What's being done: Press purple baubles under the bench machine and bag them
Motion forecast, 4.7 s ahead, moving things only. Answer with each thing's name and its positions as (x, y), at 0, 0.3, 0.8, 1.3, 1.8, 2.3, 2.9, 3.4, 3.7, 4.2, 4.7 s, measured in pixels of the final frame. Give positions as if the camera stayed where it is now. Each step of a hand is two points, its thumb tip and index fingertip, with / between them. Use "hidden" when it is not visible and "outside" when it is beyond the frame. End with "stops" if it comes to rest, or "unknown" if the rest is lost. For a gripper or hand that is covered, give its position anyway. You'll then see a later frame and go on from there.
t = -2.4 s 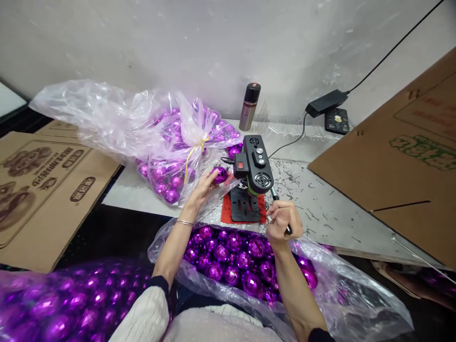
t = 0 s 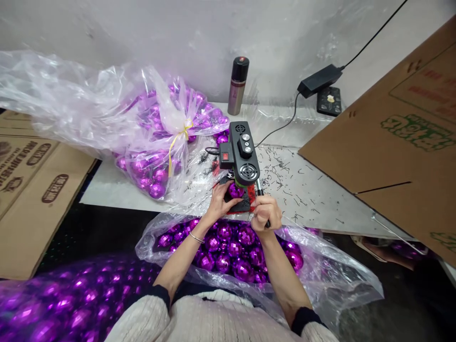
purple faceted bauble: (237, 191) (236, 191) (236, 191) (237, 189) (222, 219) hidden hidden hidden hidden hidden hidden
purple faceted bauble: hidden hidden hidden hidden hidden hidden (181, 162) (212, 185) (226, 189) (234, 190) (236, 191)
left hand: (242, 199)/(234, 181) (242, 199)/(234, 182) (242, 199)/(234, 182) (242, 199)/(234, 182) (227, 228)/(220, 206) (202, 207)/(208, 202) (185, 165)/(179, 154) (210, 182)/(212, 174) (233, 195)/(225, 179) (240, 198)/(231, 182) (242, 198)/(235, 180)
right hand: (261, 208)/(252, 214) (260, 210)/(251, 214) (260, 212)/(251, 215) (259, 212)/(250, 216) (267, 201)/(257, 213) (267, 200)/(256, 212) (265, 202)/(255, 211) (268, 199)/(257, 212) (267, 199)/(257, 212) (264, 201)/(256, 212) (264, 202)/(255, 212)

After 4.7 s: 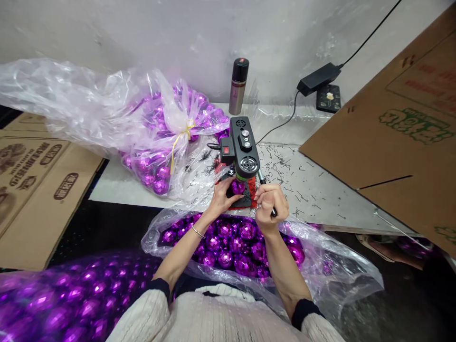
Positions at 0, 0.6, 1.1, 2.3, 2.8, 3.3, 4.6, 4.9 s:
purple faceted bauble: (237, 187) (238, 188) (238, 188) (190, 232) hidden hidden hidden hidden
left hand: (243, 195)/(236, 177) (243, 196)/(236, 178) (243, 196)/(236, 179) (197, 239)/(190, 221) (199, 167)/(199, 159) unknown
right hand: (263, 194)/(255, 204) (260, 202)/(252, 207) (261, 203)/(251, 208) (269, 194)/(256, 203) (267, 194)/(257, 204) (264, 197)/(254, 207) (267, 187)/(258, 200) (266, 188)/(258, 201)

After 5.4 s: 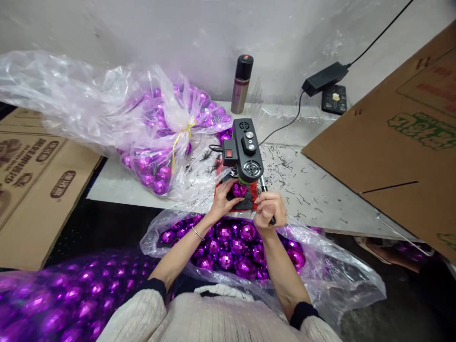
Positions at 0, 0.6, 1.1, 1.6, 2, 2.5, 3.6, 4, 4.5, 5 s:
purple faceted bauble: (239, 189) (240, 189) (240, 190) (212, 205) (198, 222) (210, 225) hidden hidden hidden hidden
purple faceted bauble: hidden hidden hidden hidden hidden hidden (197, 142) (206, 164) (209, 189) (224, 187)
right hand: (266, 204)/(256, 210) (264, 209)/(254, 211) (262, 209)/(252, 213) (274, 196)/(261, 207) (273, 199)/(260, 206) (272, 199)/(260, 207) (267, 200)/(258, 211) (268, 198)/(259, 210) (269, 198)/(259, 210) (271, 193)/(261, 206)

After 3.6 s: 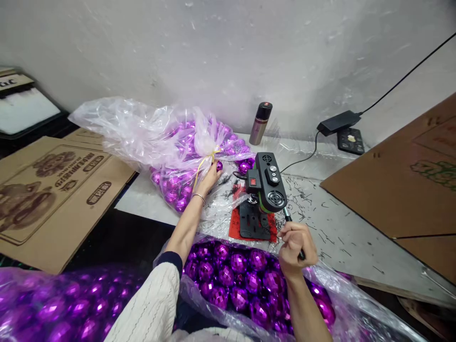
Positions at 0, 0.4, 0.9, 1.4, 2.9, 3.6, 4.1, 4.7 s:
purple faceted bauble: (217, 166) (226, 187) (228, 212) (242, 212) (257, 216) (256, 215) (230, 255) hidden
left hand: (222, 173)/(220, 161) (223, 183)/(226, 183) (234, 212)/(231, 210) (240, 205)/(239, 205) (262, 224)/(255, 209) (262, 223)/(255, 208) (234, 260)/(228, 241) (221, 210)/(224, 206)
right hand: (290, 232)/(280, 242) (292, 230)/(281, 241) (293, 229)/(282, 241) (296, 225)/(285, 237) (285, 240)/(274, 242) (284, 239)/(274, 243) (292, 231)/(281, 242) (291, 232)/(280, 240)

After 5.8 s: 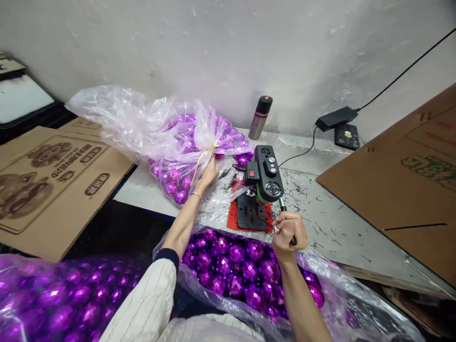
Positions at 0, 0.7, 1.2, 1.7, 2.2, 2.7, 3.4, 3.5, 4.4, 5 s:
press machine lever with black grip: (286, 221) (287, 221) (298, 215) (295, 216) (286, 221) (283, 222) (279, 226) (284, 221) stops
purple faceted bauble: hidden (220, 173) (241, 203) (252, 206) (253, 208) (254, 209) (254, 209) (253, 208) hidden hidden
purple faceted bauble: hidden (206, 174) (206, 174) (206, 174) (206, 174) (206, 174) (206, 174) (206, 174) (204, 173) (228, 196)
left hand: (218, 165)/(216, 153) (219, 169)/(223, 172) (245, 205)/(240, 194) (255, 215)/(250, 198) (257, 218)/(251, 199) (258, 219)/(252, 199) (258, 218)/(252, 200) (258, 217)/(252, 199) (210, 172)/(205, 166) (230, 197)/(228, 188)
right hand: (284, 222)/(274, 229) (286, 220)/(275, 228) (297, 206)/(285, 221) (294, 211)/(284, 222) (283, 222)/(274, 229) (282, 228)/(271, 231) (278, 229)/(268, 231) (284, 226)/(274, 231) (286, 221)/(275, 229) (285, 222)/(275, 229)

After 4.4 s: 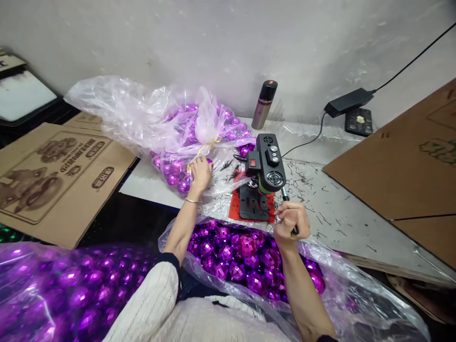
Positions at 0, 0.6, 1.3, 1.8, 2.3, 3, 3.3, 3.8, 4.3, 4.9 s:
press machine lever with black grip: (289, 211) (289, 210) (290, 210) (291, 211) (289, 212) (285, 212) (285, 213) (284, 213) (298, 207) (293, 210)
purple faceted bauble: (207, 164) (231, 187) (250, 194) (255, 197) (255, 198) (257, 199) (257, 199) (256, 199) (254, 198) (240, 239)
left hand: (212, 163)/(207, 158) (232, 188)/(230, 179) (256, 203)/(250, 186) (260, 208)/(253, 189) (260, 209)/(252, 190) (261, 211)/(254, 191) (261, 210)/(254, 191) (261, 209)/(253, 190) (260, 208)/(252, 188) (243, 252)/(247, 230)
right hand: (288, 211)/(277, 219) (287, 211)/(276, 219) (287, 211)/(277, 219) (286, 211)/(277, 218) (287, 213)/(276, 219) (284, 218)/(273, 221) (284, 219)/(273, 222) (284, 220)/(272, 221) (301, 201)/(284, 213) (292, 208)/(278, 215)

